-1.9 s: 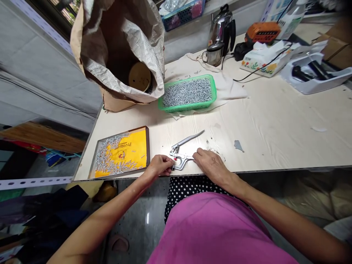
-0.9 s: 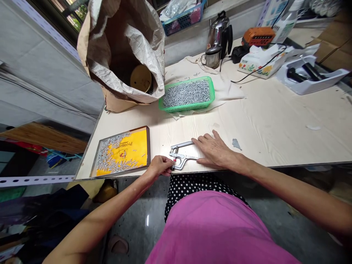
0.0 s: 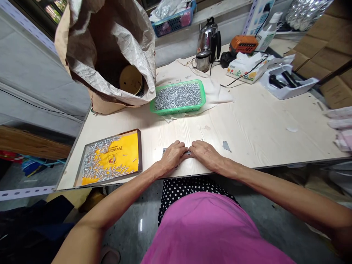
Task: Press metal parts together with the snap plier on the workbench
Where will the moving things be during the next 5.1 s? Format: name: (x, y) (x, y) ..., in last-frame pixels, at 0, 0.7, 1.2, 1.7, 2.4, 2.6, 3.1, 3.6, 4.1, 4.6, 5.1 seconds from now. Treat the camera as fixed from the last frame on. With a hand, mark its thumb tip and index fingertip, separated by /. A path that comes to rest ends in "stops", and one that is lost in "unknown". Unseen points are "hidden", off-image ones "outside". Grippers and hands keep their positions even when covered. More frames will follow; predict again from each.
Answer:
silver snap plier: (184, 154) (175, 155) (176, 156) (176, 156) (180, 155) (179, 155) (178, 157) (179, 160) (179, 160) (187, 157) (186, 158)
left hand: (191, 154)/(186, 156) (204, 181)/(201, 164) (131, 161)/(134, 161) (151, 161)/(153, 161) (170, 164)/(166, 167) (170, 166)/(165, 171) (172, 168)/(164, 175) (169, 169)/(163, 175) (167, 167)/(164, 173) (189, 163)/(189, 151) (191, 160)/(188, 158)
right hand: (190, 153)/(192, 156) (185, 140)/(185, 141) (158, 157)/(158, 158) (176, 135)/(176, 135) (189, 163)/(190, 166) (189, 164)/(189, 166) (190, 166)/(185, 143) (190, 166)/(185, 149) (190, 164)/(186, 150) (193, 161)/(193, 150) (192, 159)/(194, 158)

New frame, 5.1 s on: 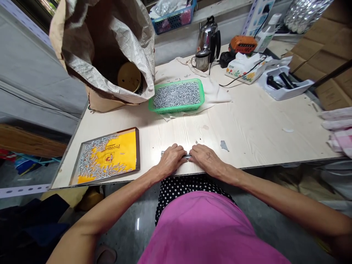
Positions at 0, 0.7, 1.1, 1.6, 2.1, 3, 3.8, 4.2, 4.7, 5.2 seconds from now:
silver snap plier: (184, 156) (171, 158) (173, 159) (173, 159) (175, 157) stops
left hand: (189, 159)/(185, 156) (200, 181)/(197, 162) (158, 178)/(161, 173) (120, 156)/(123, 156) (160, 159)/(159, 161) (167, 166)/(162, 171) (167, 167)/(164, 169) stops
right hand: (190, 157)/(192, 157) (178, 147)/(176, 146) (161, 169)/(164, 168) (167, 102)/(163, 100) (183, 169)/(182, 164) (189, 164)/(189, 168) stops

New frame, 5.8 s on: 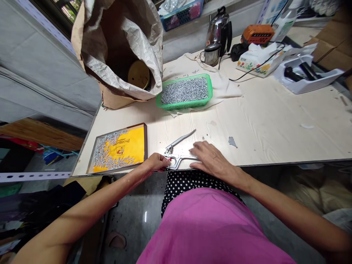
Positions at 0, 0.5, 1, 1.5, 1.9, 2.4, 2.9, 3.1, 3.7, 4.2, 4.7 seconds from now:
left hand: (174, 165)/(169, 166) (174, 164)/(167, 167) (174, 162)/(166, 167) (186, 158)/(188, 142) (188, 157)/(186, 156) (195, 172)/(196, 157) (202, 184)/(199, 164) (203, 186)/(199, 166) (120, 155)/(121, 155) (128, 154)/(132, 153) (167, 161)/(166, 163)
right hand: (192, 163)/(191, 153) (191, 160)/(185, 135) (192, 157)/(191, 144) (191, 157)/(191, 148) (192, 156)/(191, 157) (194, 144)/(195, 143) (168, 164)/(171, 165) (165, 164)/(167, 166) (173, 97)/(174, 89) (182, 162)/(181, 160) (185, 161)/(185, 162)

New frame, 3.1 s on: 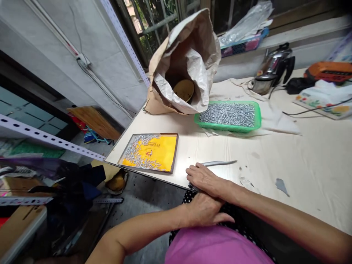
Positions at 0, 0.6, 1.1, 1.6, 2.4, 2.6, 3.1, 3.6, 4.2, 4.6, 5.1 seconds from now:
silver snap plier: (208, 176) (208, 176) (208, 175) (209, 174) (210, 173) (210, 172) (210, 173) (210, 173) (210, 175) (218, 177) (218, 178)
left hand: (234, 225)/(231, 197) (150, 155)/(151, 155) (159, 157)/(161, 157) (196, 178)/(193, 179) (197, 181)/(192, 182) (197, 182)/(193, 183) (198, 183)/(193, 183) (198, 182)/(191, 182) (196, 178)/(192, 180) (218, 183)/(223, 169) (221, 184)/(215, 182)
right hand: (192, 180)/(193, 183) (222, 117)/(223, 110) (214, 185)/(211, 182) (215, 185)/(215, 187) (218, 185)/(214, 186) (218, 185)/(214, 185) (220, 189)/(221, 160) (221, 187)/(218, 160) (222, 185)/(217, 165) (221, 188)/(223, 165) (220, 181)/(224, 184)

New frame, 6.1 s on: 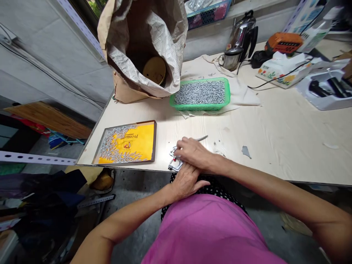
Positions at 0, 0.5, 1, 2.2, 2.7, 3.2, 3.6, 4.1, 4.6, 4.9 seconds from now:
left hand: (210, 185)/(207, 165) (167, 171)/(170, 169) (128, 144)/(128, 148) (161, 151)/(160, 151) unknown
right hand: (180, 156)/(179, 156) (167, 152)/(167, 155) (198, 124)/(194, 125) (206, 152)/(200, 148) (192, 157)/(192, 158) (191, 98)/(185, 95) (196, 167)/(195, 166) (196, 165)/(196, 166) (197, 165)/(195, 166) (192, 168)/(192, 144)

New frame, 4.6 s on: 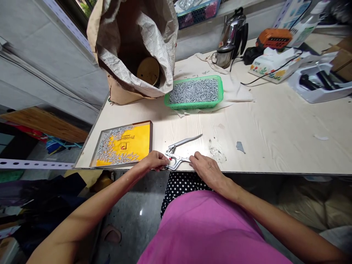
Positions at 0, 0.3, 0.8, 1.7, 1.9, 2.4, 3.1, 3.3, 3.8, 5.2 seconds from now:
left hand: (174, 163)/(167, 165) (172, 164)/(167, 166) (173, 165)/(166, 166) (189, 155)/(187, 149) (189, 152)/(185, 150) (195, 164)/(195, 150) (182, 184)/(184, 179) (125, 153)/(128, 152) (116, 142)/(119, 144) (172, 157)/(170, 160)
right hand: (193, 163)/(191, 163) (188, 166)/(187, 143) (187, 161)/(186, 142) (193, 155)/(196, 149) (193, 152)/(195, 150) (195, 143)/(195, 139) (168, 160)/(170, 160) (163, 149)/(163, 151) (187, 120)/(186, 118) (191, 156)/(191, 157)

